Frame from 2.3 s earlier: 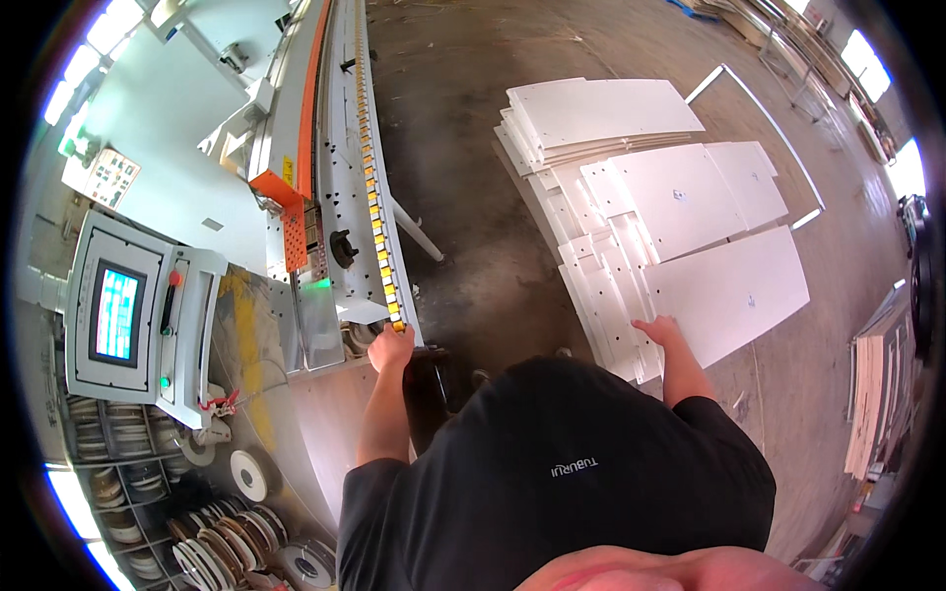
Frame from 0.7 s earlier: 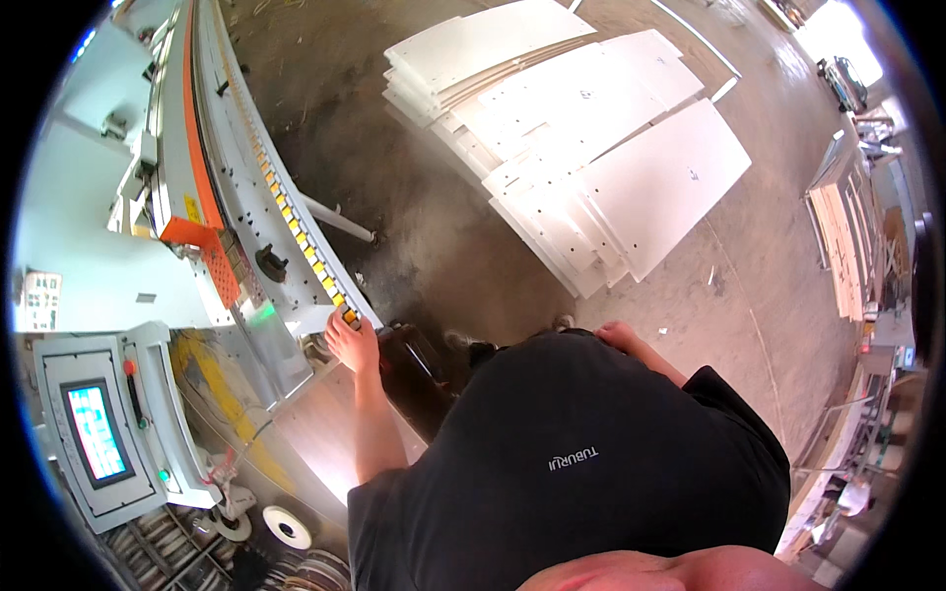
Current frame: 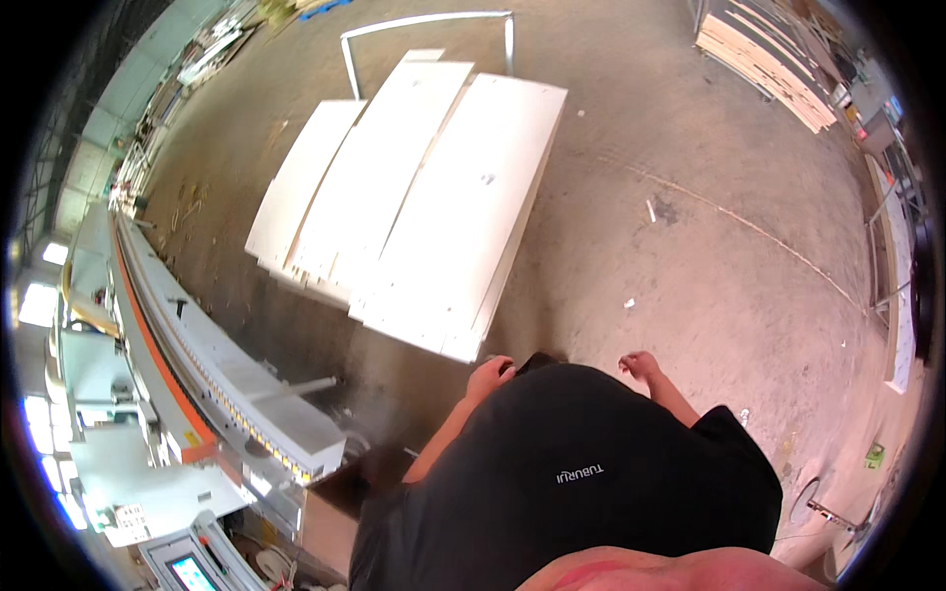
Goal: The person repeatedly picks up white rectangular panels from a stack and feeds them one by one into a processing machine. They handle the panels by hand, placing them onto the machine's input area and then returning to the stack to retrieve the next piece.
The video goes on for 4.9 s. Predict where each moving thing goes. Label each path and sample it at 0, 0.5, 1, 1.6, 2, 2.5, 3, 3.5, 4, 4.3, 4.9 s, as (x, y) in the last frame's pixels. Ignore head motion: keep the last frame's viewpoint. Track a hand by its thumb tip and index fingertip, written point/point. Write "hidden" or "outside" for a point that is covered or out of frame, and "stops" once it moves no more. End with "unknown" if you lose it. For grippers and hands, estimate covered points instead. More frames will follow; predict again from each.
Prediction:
metal cart loaded with white panels: (414, 192) (414, 192) (414, 192) (414, 192) (416, 73) (430, 78) (394, 100) (376, 122) (360, 123) (347, 141) (353, 142)
left hand: (515, 370)/(512, 363) (560, 250)/(557, 250) (601, 149)/(600, 152) (515, 58)/(505, 63) (471, 41)/(471, 46) (482, 48)/(476, 54) (491, 70)/(483, 78) (491, 88)/(480, 91) (501, 97)/(491, 100) (501, 103)/(492, 108) (493, 133)/(490, 137)
right hand: (621, 359)/(621, 367) (643, 330)/(641, 336) (655, 245)/(658, 251) (663, 90)/(666, 100) (668, 77)/(671, 86) (642, 34)/(648, 40) (503, 9)/(507, 11) (419, 42)/(402, 41) (405, 60)/(400, 62) (405, 62)/(404, 61) (416, 65)/(413, 65)

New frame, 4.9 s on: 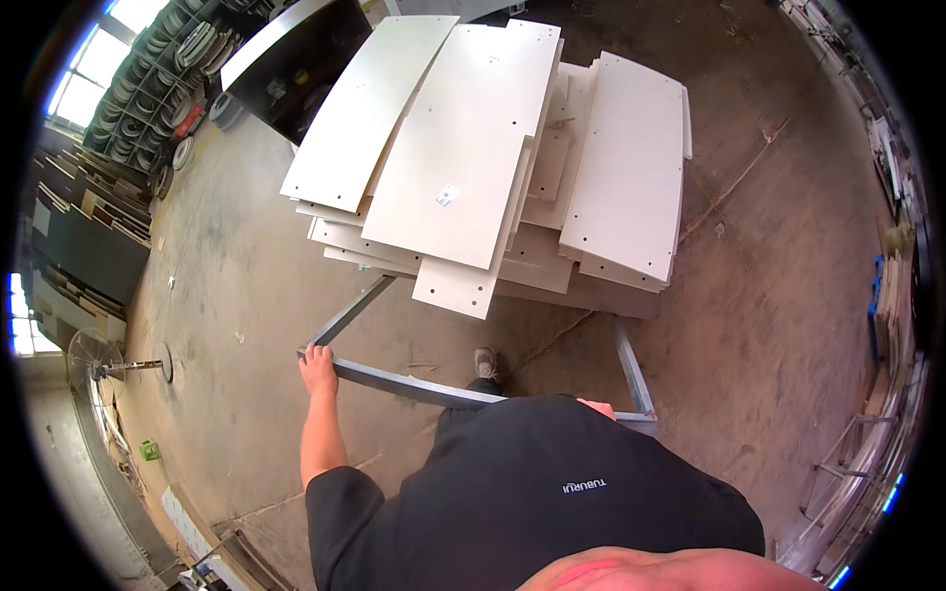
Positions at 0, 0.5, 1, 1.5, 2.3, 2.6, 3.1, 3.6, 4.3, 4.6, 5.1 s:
metal cart loaded with white panels: (488, 207) (507, 209) (519, 220) (533, 221) (525, 148) (510, 142) (500, 171) (515, 140) stops
left hand: (327, 358)/(329, 353) (339, 349)/(335, 339) (369, 397)/(356, 369) (385, 419)/(379, 401) (497, 426)/(478, 403) (570, 426)/(562, 382) (461, 492)/(450, 481) (396, 460)/(395, 451) (271, 405)/(279, 407) (243, 335)/(247, 338) (102, 137)/(101, 127)
right hand: (571, 415)/(577, 411) (572, 418)/(578, 413) (592, 436)/(602, 422) (640, 424)/(646, 409) (749, 269)/(746, 243) (726, 296)/(725, 250) (624, 378)/(649, 371) (488, 328)/(501, 341) (282, 208)/(295, 218) (283, 203)/(294, 215) (274, 134)/(280, 145)

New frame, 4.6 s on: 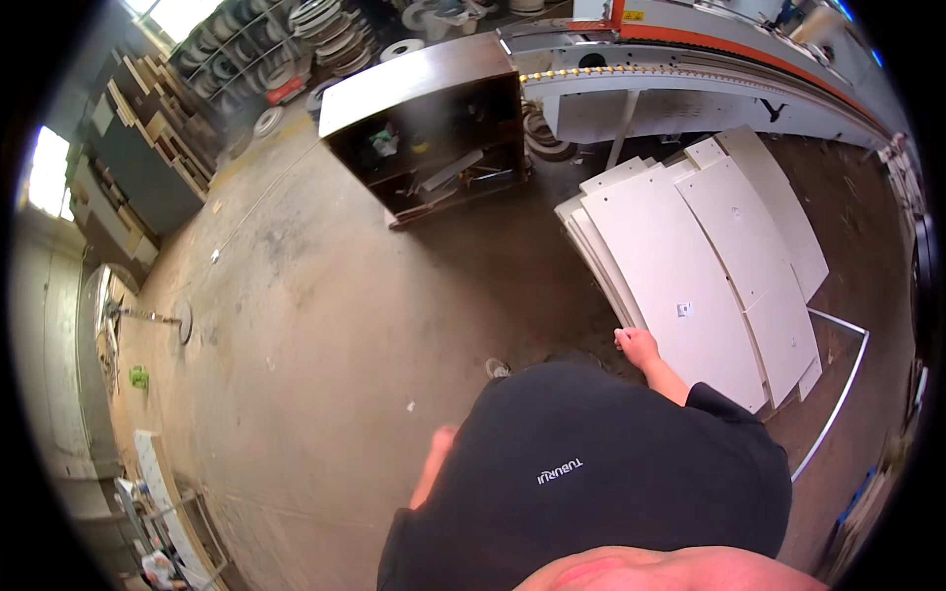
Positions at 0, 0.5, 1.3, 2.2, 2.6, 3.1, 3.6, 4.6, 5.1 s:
left hand: (459, 423)/(456, 423) (460, 102)/(477, 78) outside (553, 77)/(560, 81) (537, 94)/(541, 95) (539, 59)/(543, 59) outside (544, 45)/(547, 48) (533, 118)/(534, 123)
right hand: (618, 330)/(620, 341) (594, 229)/(592, 242) (606, 205)/(603, 222) (585, 202)/(577, 215) (591, 185)/(585, 199) (589, 188)/(585, 200) (599, 173)/(592, 186) (610, 268)/(607, 282) (622, 267)/(612, 275)

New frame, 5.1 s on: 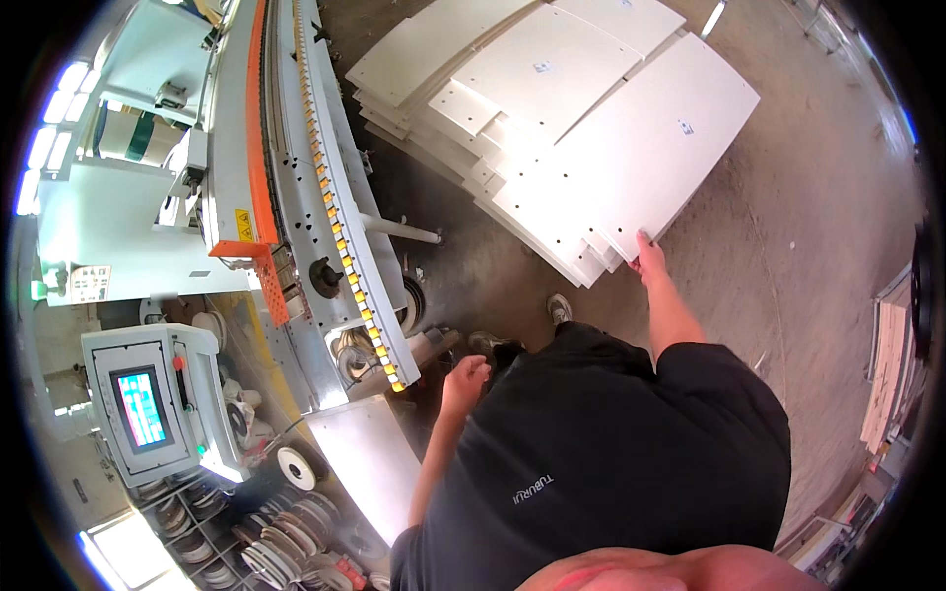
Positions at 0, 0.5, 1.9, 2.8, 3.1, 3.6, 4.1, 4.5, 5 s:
long white panel: (658, 148) (650, 182) (361, 421) (306, 426) (303, 405) (285, 406) (289, 125) stops
left hand: (484, 366)/(484, 360) (550, 291)/(559, 295) (466, 497)/(475, 488) (451, 489)/(464, 480) (434, 462)/(448, 452) (405, 417)/(425, 407) (424, 381)/(437, 391) (466, 358)/(469, 366) (466, 328)/(469, 332)
right hand: (639, 232)/(637, 240) (594, 303)/(589, 310) (451, 292)/(462, 299) (388, 317)/(408, 317) (377, 279)/(394, 281) (521, 271)/(532, 274) (548, 241)/(558, 243) (543, 146)/(551, 133) (534, 166)/(544, 157)

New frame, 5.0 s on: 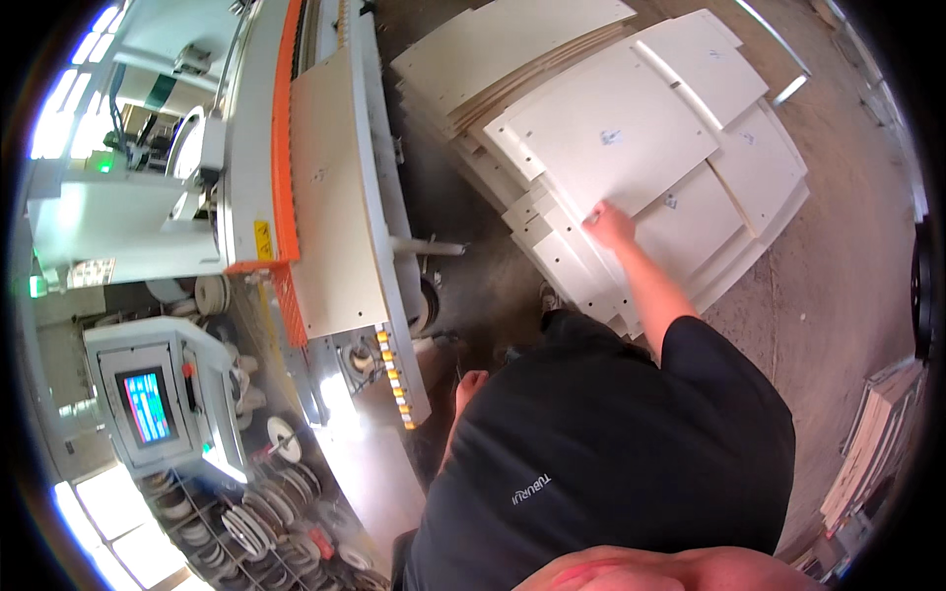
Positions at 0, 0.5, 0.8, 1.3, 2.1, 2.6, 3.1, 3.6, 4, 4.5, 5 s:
white rectangular panel with corner holes: (610, 137) (582, 213) (536, 241) (417, 333) (329, 439) (312, 429) (305, 428) (294, 411) (312, 346) (333, 265) (333, 265)
small square white panel: (687, 222) (687, 222) (687, 222) (687, 222) (687, 222) (687, 222) (687, 222) (687, 222) (687, 222) (663, 204) (647, 223)
left hand: (486, 373)/(488, 374) (518, 272)/(526, 278) (473, 295)/(487, 303) (437, 396)/(455, 390) (450, 415)/(425, 398) (435, 387)/(404, 367) (434, 379)/(400, 359) (429, 362)/(396, 339) (417, 319)/(383, 294) (471, 343)/(464, 325) (491, 373)/(487, 359)
right hand: (586, 224)/(598, 215) (594, 295)/(594, 296) (634, 267)/(625, 275) (545, 264)/(546, 273) (458, 345)/(464, 326) (534, 318)/(542, 314) (552, 323)/(566, 322) (573, 325)/(584, 328) (607, 296)/(616, 302) (659, 277)/(663, 290) (635, 282)/(627, 287)

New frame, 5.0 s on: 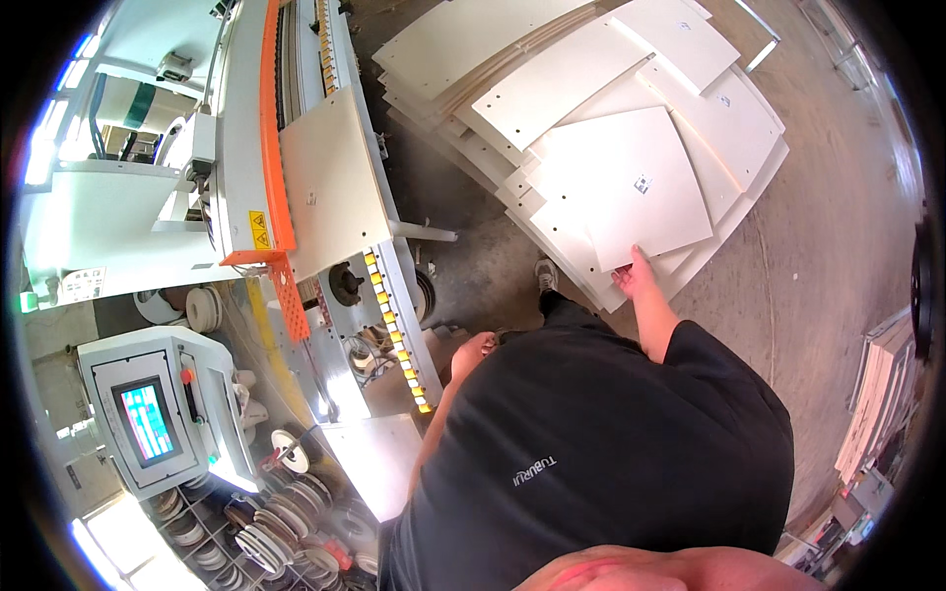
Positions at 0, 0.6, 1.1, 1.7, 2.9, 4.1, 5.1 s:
small square white panel: (633, 185) (601, 255) (504, 284) (400, 323) (359, 356) (329, 233) (329, 233)
left hand: (498, 350)/(492, 338) (551, 310)/(559, 300) (484, 368)/(488, 348) (444, 398)/(445, 385) (405, 429)/(407, 425) (420, 408)/(422, 406) (485, 341)/(484, 336)
right hand: (628, 243)/(621, 251) (593, 310)/(582, 315) (612, 272)/(601, 280) (474, 273)/(487, 283) (437, 374)/(457, 376) (469, 290)/(485, 288) (650, 122)/(659, 123)

